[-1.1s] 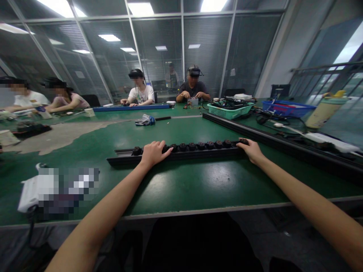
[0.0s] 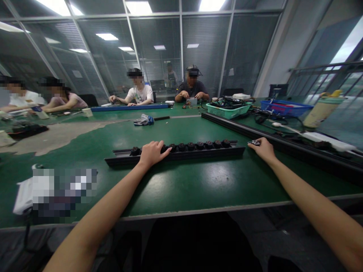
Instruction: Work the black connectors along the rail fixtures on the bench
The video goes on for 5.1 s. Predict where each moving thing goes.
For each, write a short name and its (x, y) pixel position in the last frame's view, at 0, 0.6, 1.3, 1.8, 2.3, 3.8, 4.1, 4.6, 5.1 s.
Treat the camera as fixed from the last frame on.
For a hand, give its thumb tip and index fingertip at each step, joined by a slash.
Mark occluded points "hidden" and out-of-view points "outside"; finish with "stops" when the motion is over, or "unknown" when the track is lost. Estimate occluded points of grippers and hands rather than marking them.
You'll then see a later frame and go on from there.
black connector with copper contacts: (256, 143) (276, 147) stops
black connector with copper contacts: (225, 143) (225, 143) (226, 142) (228, 143) (228, 142) (230, 141) (231, 140) stops
right hand: (247, 144)/(255, 143) (249, 140)/(249, 134) (220, 141)/(223, 140) (222, 143)/(224, 142) (222, 144)/(226, 143) (225, 144)/(226, 140) (225, 144)/(227, 139) (227, 144)/(228, 141) (228, 143)/(228, 141)

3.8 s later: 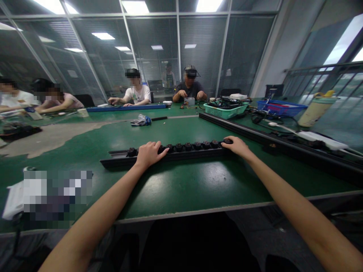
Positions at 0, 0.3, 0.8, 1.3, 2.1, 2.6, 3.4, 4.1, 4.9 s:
black connector with copper contacts: (227, 141) (228, 140) (229, 140) (231, 140) (233, 141) (235, 140) (239, 140) (243, 140) (266, 148)
right hand: (222, 144)/(223, 140) (222, 144)/(224, 139) (224, 144)/(225, 141) (225, 143)/(225, 141) (227, 143)/(233, 141) (228, 144)/(235, 141) (231, 143)/(237, 142) (235, 143)/(241, 141) (253, 144)/(260, 144)

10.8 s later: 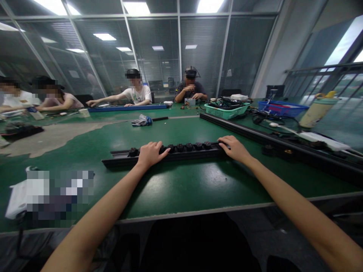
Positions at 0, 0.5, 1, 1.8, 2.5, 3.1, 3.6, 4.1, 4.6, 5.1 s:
black connector with copper contacts: (223, 144) (224, 144) (226, 143) (228, 143) (229, 143) (229, 142) (231, 142) (232, 142) (235, 141) (237, 141)
right hand: (220, 144)/(216, 142) (221, 144)/(217, 142) (223, 144)/(218, 142) (225, 144)/(221, 142) (226, 143)/(223, 142) (227, 143)/(224, 142) (225, 143)/(224, 142) (227, 143)/(226, 143) (231, 142)/(230, 142) (232, 142)/(231, 142)

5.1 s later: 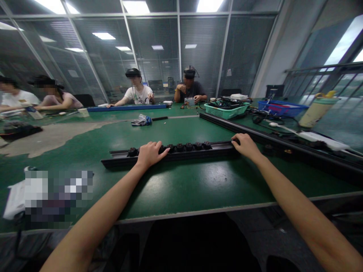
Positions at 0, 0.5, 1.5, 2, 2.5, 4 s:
black connector with copper contacts: (237, 141) (237, 141) (241, 141) (249, 142) (268, 146) (270, 148)
right hand: (232, 142)/(230, 142) (234, 142)/(232, 141) (238, 141)/(236, 141) (249, 142)/(246, 141) (261, 144)/(260, 144) (203, 145)/(211, 144)

